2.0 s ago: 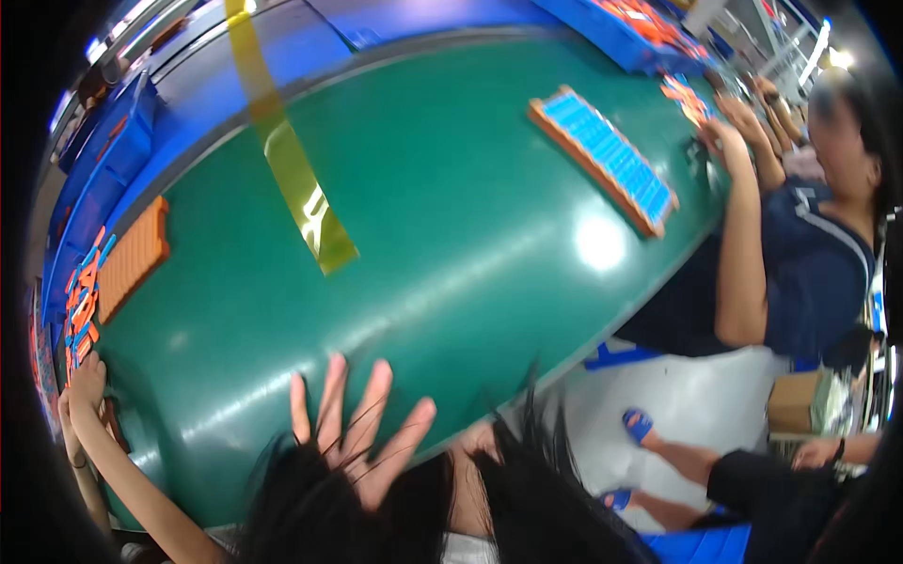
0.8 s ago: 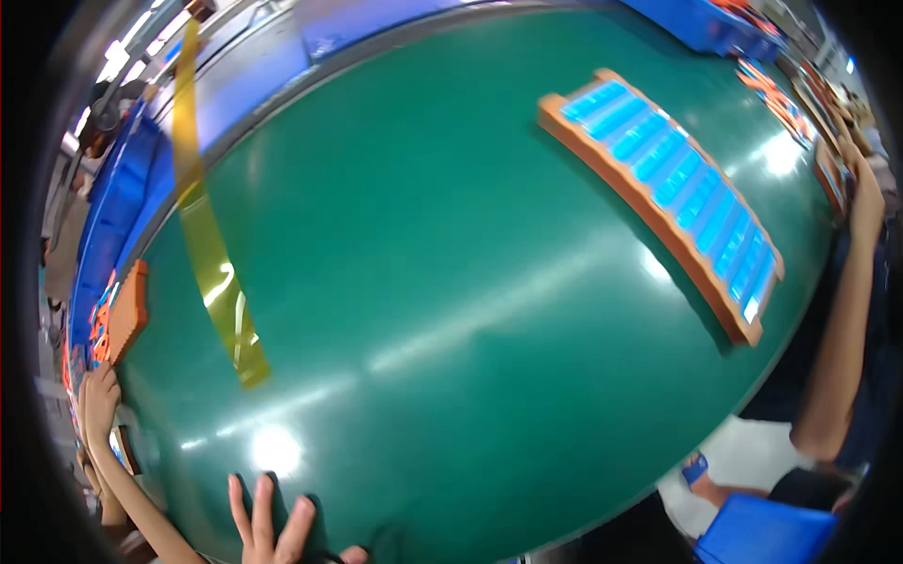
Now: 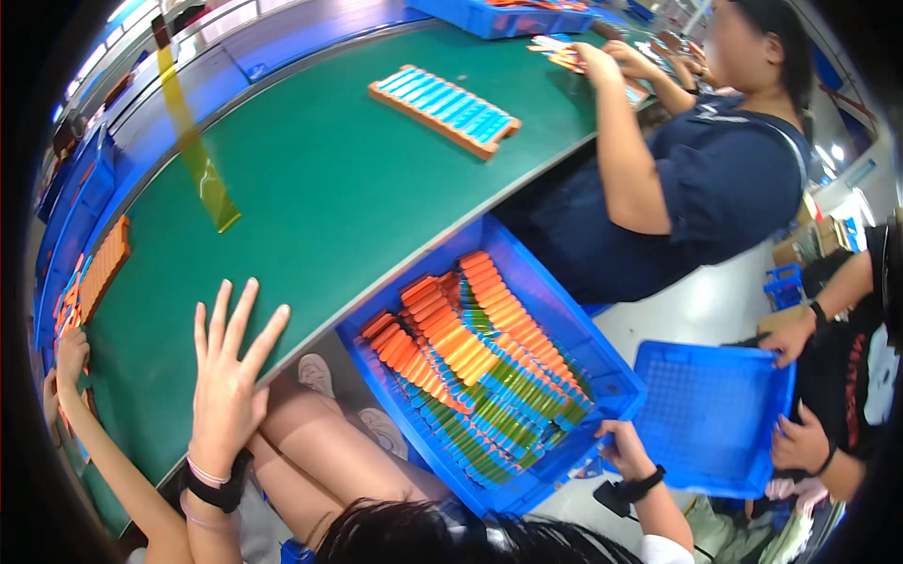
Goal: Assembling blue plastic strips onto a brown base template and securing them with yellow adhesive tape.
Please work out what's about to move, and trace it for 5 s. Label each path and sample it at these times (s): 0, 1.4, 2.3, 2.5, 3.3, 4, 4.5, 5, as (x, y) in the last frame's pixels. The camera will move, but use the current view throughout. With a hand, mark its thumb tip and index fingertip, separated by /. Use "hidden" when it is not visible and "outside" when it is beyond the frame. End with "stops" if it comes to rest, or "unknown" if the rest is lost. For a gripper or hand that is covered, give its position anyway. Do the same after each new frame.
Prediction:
blue bin full of taped strips: (487, 367) (633, 181) (633, 181) (633, 181) hidden hidden hidden hidden
empty blue plastic bin: (708, 416) (595, 333) (600, 329) (564, 331) hidden hidden hidden hidden
left hand: (242, 367)/(275, 308) (215, 284)/(209, 236) (228, 292)/(216, 238) (230, 294)/(217, 240) (230, 292)/(219, 252) (221, 285)/(216, 255) (222, 284)/(216, 242) (210, 342)/(207, 318)
right hand: (585, 431)/(587, 428) (637, 399)/(661, 392) (657, 374)/(667, 369) (591, 369)/(597, 375) (337, 312)/(349, 312) (316, 325)/(324, 328) (360, 330)/(367, 333) (272, 259)/(278, 264)

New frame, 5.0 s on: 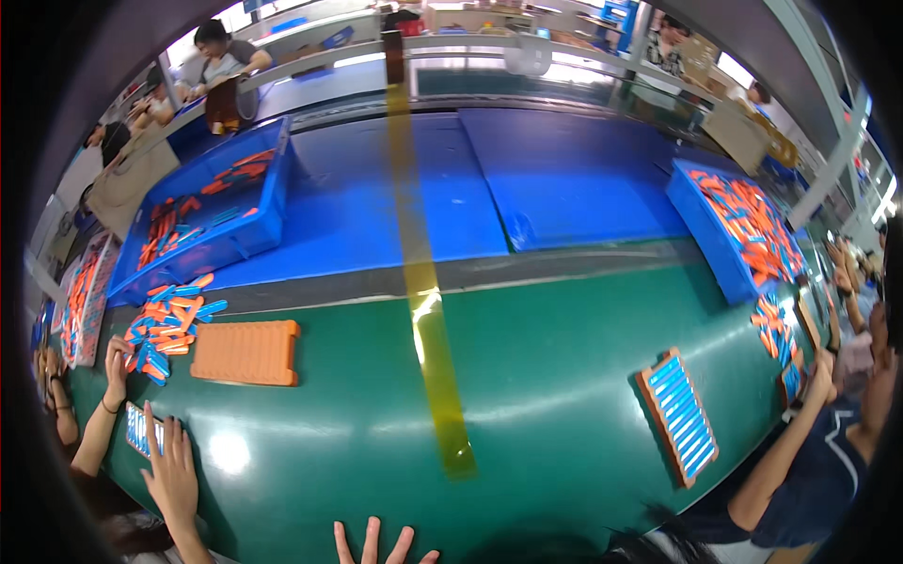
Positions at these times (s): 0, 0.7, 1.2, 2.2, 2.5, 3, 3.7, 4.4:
yellow adhesive tape strip: (420, 282) (420, 282) (420, 282) (420, 282) (420, 282) (420, 282) (420, 282) (402, 265)
brown grooved base template: (679, 417) (679, 417) (679, 417) (679, 417) (679, 417) (679, 417) (679, 417) (663, 401)
row of blue plastic strips: (681, 417) (681, 417) (681, 417) (681, 417) (681, 417) (681, 417) (681, 417) (664, 395)
left hand: outside/(425, 548) (393, 559)/(419, 527) (374, 551)/(426, 527) (132, 495)/(145, 504) (275, 551)/(277, 546) (142, 503)/(141, 492) (371, 549)/(376, 554) (437, 380)/(401, 373)
right hand: (486, 396)/(485, 401) (538, 478)/(536, 484) (626, 489)/(620, 486) (734, 408)/(727, 418) (554, 538)/(550, 538) (595, 491)/(590, 487) (576, 516)/(569, 515) (682, 455)/(715, 405)

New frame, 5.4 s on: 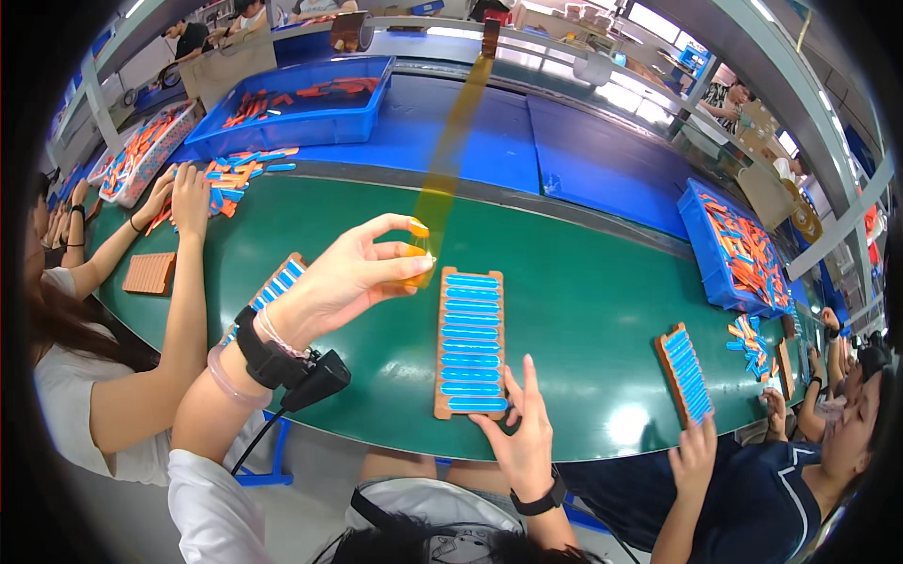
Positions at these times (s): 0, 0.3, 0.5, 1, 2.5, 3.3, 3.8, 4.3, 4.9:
yellow adhesive tape strip: (446, 169) (456, 181) (452, 181) (449, 181) (484, 195) (485, 284) (491, 309) (487, 310) (485, 314)
brown grooved base template: (471, 343) (460, 343) (460, 345) (459, 346) (459, 346) (457, 357) (463, 365) (469, 373) (469, 376)
row of blue plastic strips: (471, 343) (460, 343) (460, 345) (459, 346) (459, 346) (457, 357) (463, 365) (469, 373) (469, 376)
left hand: (423, 261)/(425, 235) (437, 289)/(444, 254) (436, 291)/(446, 258) (437, 283)/(450, 251) (481, 315)/(481, 309) (434, 437)/(425, 390) unknown
right hand: (476, 416)/(530, 359) (470, 437)/(476, 408) (466, 440)/(473, 411) (494, 442)/(501, 392) (475, 288)/(475, 303) (482, 431)/(488, 421) (485, 436)/(494, 426) (479, 435)/(491, 426) (476, 434)/(489, 426)

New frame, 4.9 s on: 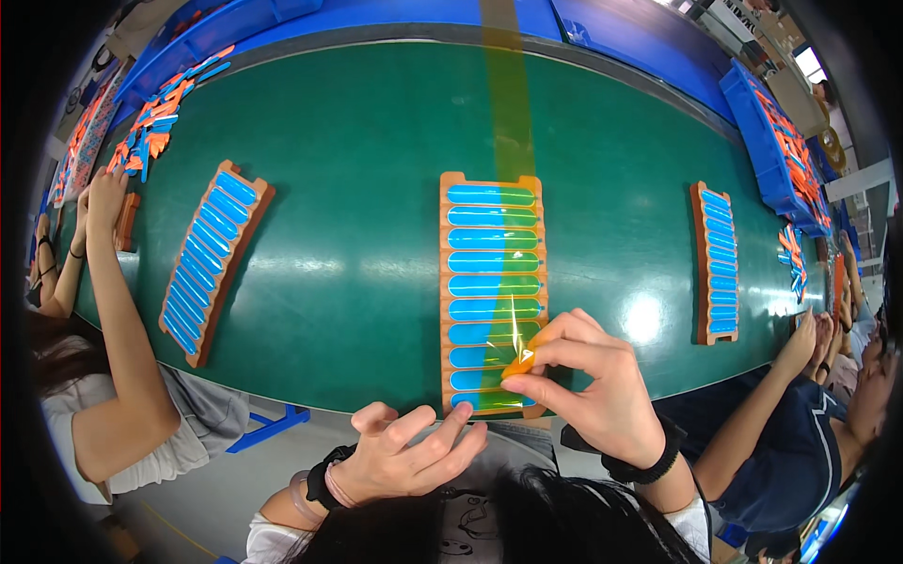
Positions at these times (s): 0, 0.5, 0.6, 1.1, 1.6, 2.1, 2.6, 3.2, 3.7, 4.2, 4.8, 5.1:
yellow adhesive tape strip: (515, 197) (513, 204) (513, 206) (500, 205) (502, 202) (503, 134) (495, 99) (508, 113) (509, 116) (514, 93) (511, 4) outside
row of blue plastic strips: (494, 293) (496, 296) (496, 296) (496, 296) (496, 296) (496, 296) (496, 296) (496, 296) (496, 296) (496, 296) (548, 249) (534, 227)
left hand: (468, 436)/(478, 434) (464, 438)/(481, 428) (471, 436)/(488, 422) (485, 436)/(489, 411) (482, 434)/(489, 408) (479, 295)/(477, 262) (505, 62)/(511, 81) (519, 71)/(527, 89) (526, 78)/(535, 97) (525, 88)/(535, 106) (523, 48)/(484, 48) (485, 145)/(520, 133)
right hand: (513, 384)/(530, 370) (513, 385)/(532, 373) (513, 385)/(532, 374) (528, 388)/(570, 300) (523, 413)/(570, 306) (512, 395)/(573, 300) (501, 389)/(575, 304) (514, 340)/(588, 271) (512, 279)/(562, 251) (508, 212)/(551, 208) (551, 158)/(544, 168) (553, 77)/(543, 100)

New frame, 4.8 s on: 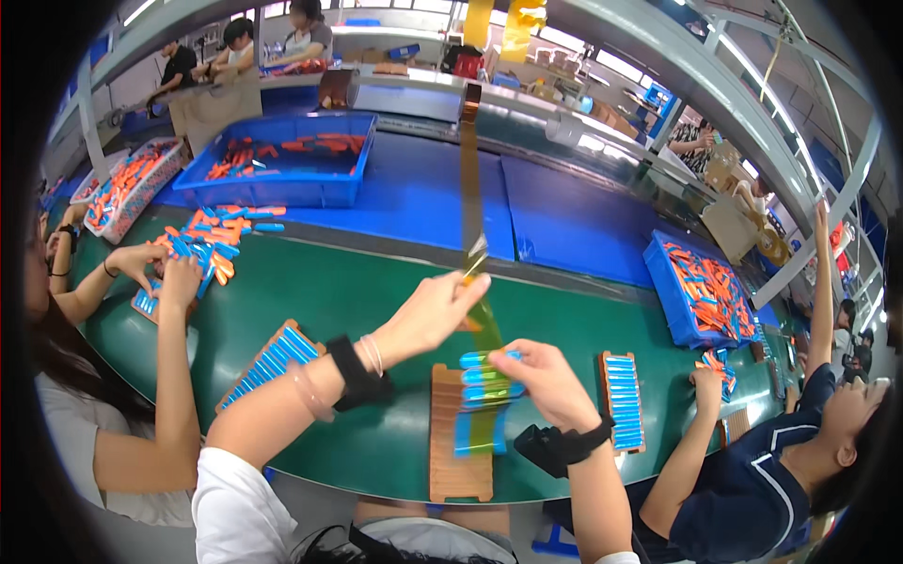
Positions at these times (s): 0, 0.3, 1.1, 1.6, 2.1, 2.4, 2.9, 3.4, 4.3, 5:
yellow adhesive tape strip: (476, 261) (471, 269) (407, 261) (433, 267) (450, 275) (467, 256) (503, 261) (485, 326) (474, 370) (470, 376)
brown grooved base template: (460, 434) (460, 434) (475, 416) (576, 307) (610, 319) (610, 319) (610, 319) (610, 319) (610, 319) hidden
brown grooved base template: (268, 369) (268, 369) (268, 369) (268, 369) (268, 369) (268, 369) (353, 396) (442, 401) (478, 434) (481, 429)
row of blue plastic strips: (484, 403) (473, 396) (356, 401) (399, 423) (448, 408) (473, 390) (504, 383) (469, 526) (474, 526) (476, 532)
left hand: (480, 291)/(459, 280) (457, 363)/(473, 350) (348, 394)/(355, 364) (396, 409)/(403, 384) (447, 421)/(442, 400) (298, 436)/(244, 365) (368, 459)/(298, 405) (424, 469)/(398, 420) (451, 520)/(437, 471) (444, 523)/(440, 524)
right hand: (488, 359)/(486, 361) (485, 336)/(483, 337) (424, 389)/(440, 305) (514, 304)/(500, 274) (453, 359)/(446, 374) (487, 349)/(471, 362) (530, 352)/(516, 362) (482, 534)/(480, 530) (494, 512)/(503, 502) (494, 507)/(518, 500)

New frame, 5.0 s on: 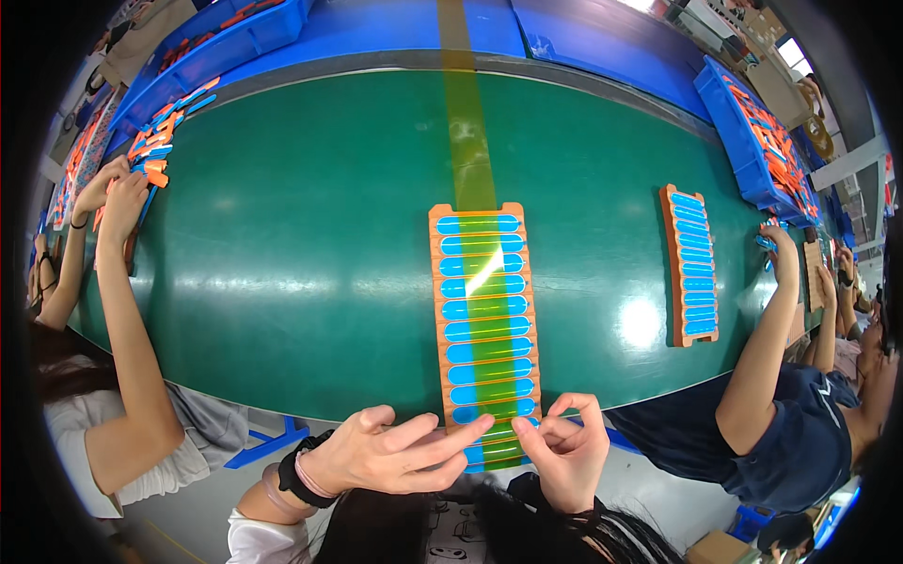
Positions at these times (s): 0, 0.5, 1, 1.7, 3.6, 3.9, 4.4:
yellow adhesive tape strip: (477, 219) (479, 214) (471, 169) (482, 157) (473, 170) (474, 169) (484, 151)
row of blue plastic strips: (497, 451) (501, 431) (495, 446) (483, 434) (480, 433) stops
left hand: (448, 451)/(440, 456) (443, 443)/(441, 454) (434, 428)/(446, 410) (385, 326)/(437, 311) (385, 285)/(412, 268) (412, 241)/(430, 219) (501, 104)/(507, 121)
right hand: (519, 424)/(553, 411) (567, 407)/(594, 384) (504, 400)/(529, 377) (495, 410)/(526, 385) (490, 417)/(520, 387) (488, 414)/(521, 386) (488, 392)/(521, 359)

